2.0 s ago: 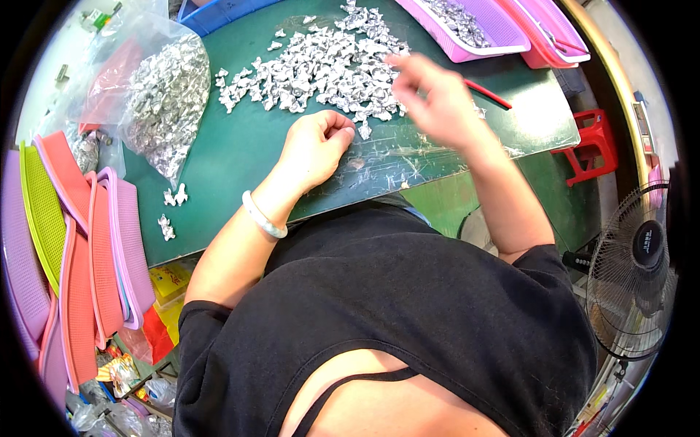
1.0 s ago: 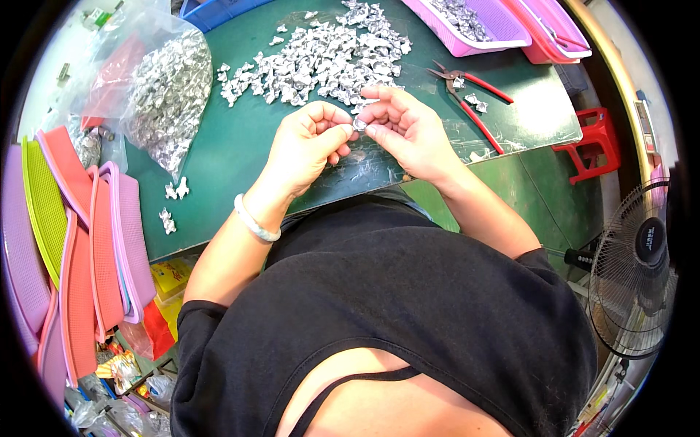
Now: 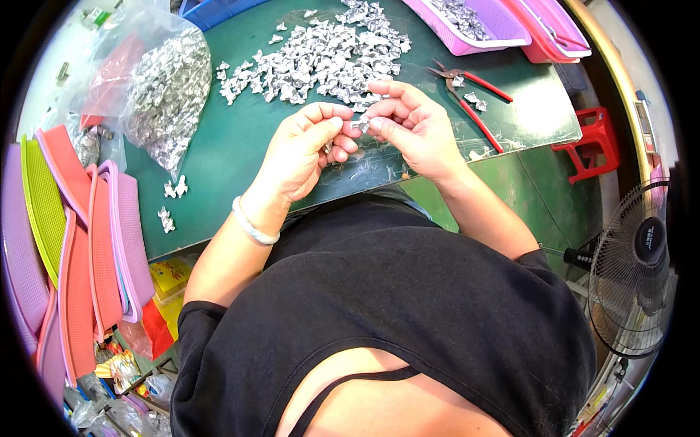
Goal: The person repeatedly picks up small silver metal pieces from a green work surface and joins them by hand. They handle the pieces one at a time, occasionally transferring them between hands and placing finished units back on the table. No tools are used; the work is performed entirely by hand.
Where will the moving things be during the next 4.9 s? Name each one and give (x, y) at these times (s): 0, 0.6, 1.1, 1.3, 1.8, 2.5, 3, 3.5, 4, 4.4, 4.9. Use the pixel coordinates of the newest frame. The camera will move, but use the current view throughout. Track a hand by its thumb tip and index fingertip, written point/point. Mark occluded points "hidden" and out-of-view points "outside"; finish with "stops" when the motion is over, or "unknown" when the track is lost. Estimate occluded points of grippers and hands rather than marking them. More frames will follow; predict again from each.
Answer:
small silver metal piece: (360, 123) (330, 132) hidden hidden hidden hidden hidden hidden hidden hidden hidden
small silver metal piece: hidden (388, 98) (365, 108) (355, 120) (356, 112) hidden hidden hidden hidden hidden hidden
small silver metal piece: hidden hidden hidden hidden hidden (381, 111) (381, 111) (370, 115) (363, 124) (365, 126) (354, 128)
left hand: (339, 117)/(349, 114) (326, 116)/(337, 118) (341, 116)/(349, 120) (345, 117)/(351, 126) (344, 116)/(347, 123) (340, 116)/(346, 122) (336, 118)/(341, 123) (351, 118)/(358, 127) (349, 119)/(354, 130) (350, 123)/(356, 122) (341, 113)/(350, 115)
right hand: (376, 122)/(370, 91) (386, 103)/(377, 73) (375, 110)/(360, 82) (368, 122)/(350, 91) (373, 110)/(363, 85) (393, 74)/(389, 50) (422, 67)/(418, 45) (385, 121)/(372, 92) (380, 124)/(372, 92) (384, 118)/(378, 87) (406, 101)/(400, 71)

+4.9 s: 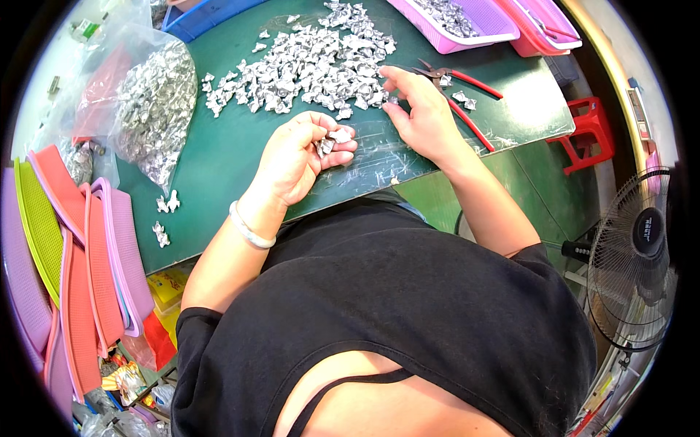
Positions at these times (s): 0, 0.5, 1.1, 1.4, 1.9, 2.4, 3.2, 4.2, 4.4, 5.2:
small silver metal piece: (392, 99) (374, 119) (372, 122) (360, 132) (359, 129) (364, 122) hidden hidden hidden hidden
small silver metal piece: hidden hidden hidden hidden hidden hidden (374, 105) (386, 103) (383, 105) (356, 129)
handful of silver metal pieces: (325, 146) (325, 154) (327, 156) (334, 159) (330, 157) stops
left hand: (326, 120)/(336, 122) (338, 124)/(348, 129) (340, 131)/(350, 131) (347, 129)/(356, 139) (345, 128)/(351, 139) (346, 127)/(352, 135) (340, 127)/(348, 133) (340, 128)/(348, 134) (340, 128)/(348, 134) (343, 123)/(347, 136)
right hand: (392, 104)/(385, 74) (383, 114)/(370, 87) (380, 125)/(370, 93) (375, 134)/(363, 99) (375, 129)/(370, 94) (380, 115)/(374, 79) (381, 101)/(371, 78) (397, 102)/(390, 70) (393, 106)/(386, 80) (373, 122)/(360, 102)

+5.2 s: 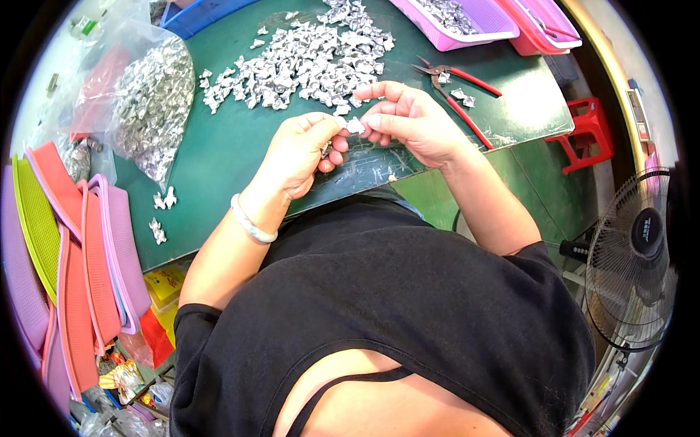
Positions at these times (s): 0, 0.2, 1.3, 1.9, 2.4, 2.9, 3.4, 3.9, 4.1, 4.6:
small silver metal piece: hidden hidden (365, 87) (348, 106) (346, 118) (347, 114) (344, 112) hidden hidden hidden
left hand: (341, 119)/(345, 133) (341, 118)/(344, 131) (329, 118)/(338, 118) (338, 110)/(347, 120) (337, 115)/(343, 127) (334, 117)/(340, 123) (329, 116)/(336, 115) (326, 117)/(336, 117) (331, 125)/(339, 119) (330, 120)/(338, 124)
right hand: (371, 118)/(358, 98) (369, 121)/(355, 102) (372, 90)/(358, 64) (365, 107)/(352, 75) (360, 121)/(349, 87) (363, 112)/(355, 87) (369, 110)/(361, 80) (380, 95)/(365, 70) (378, 99)/(364, 75) (364, 100)/(359, 71)

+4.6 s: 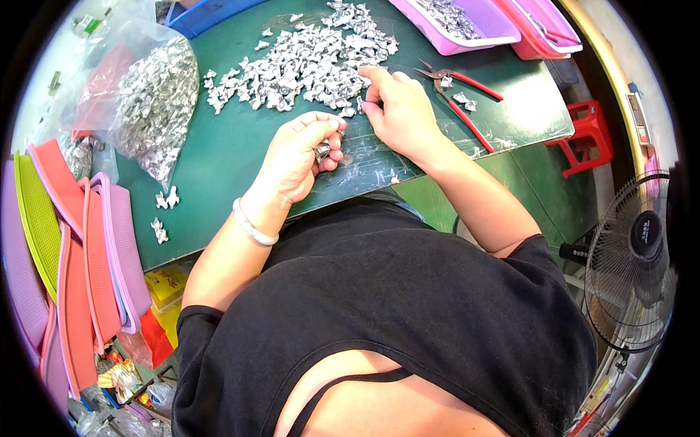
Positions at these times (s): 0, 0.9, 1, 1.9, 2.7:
small silver metal piece: (360, 105) (349, 119) (350, 118) (343, 127) hidden
right hand: (366, 103)/(362, 75) (367, 117)/(355, 90) (368, 117)/(357, 91) (360, 125)/(350, 92) (353, 124)/(342, 91)

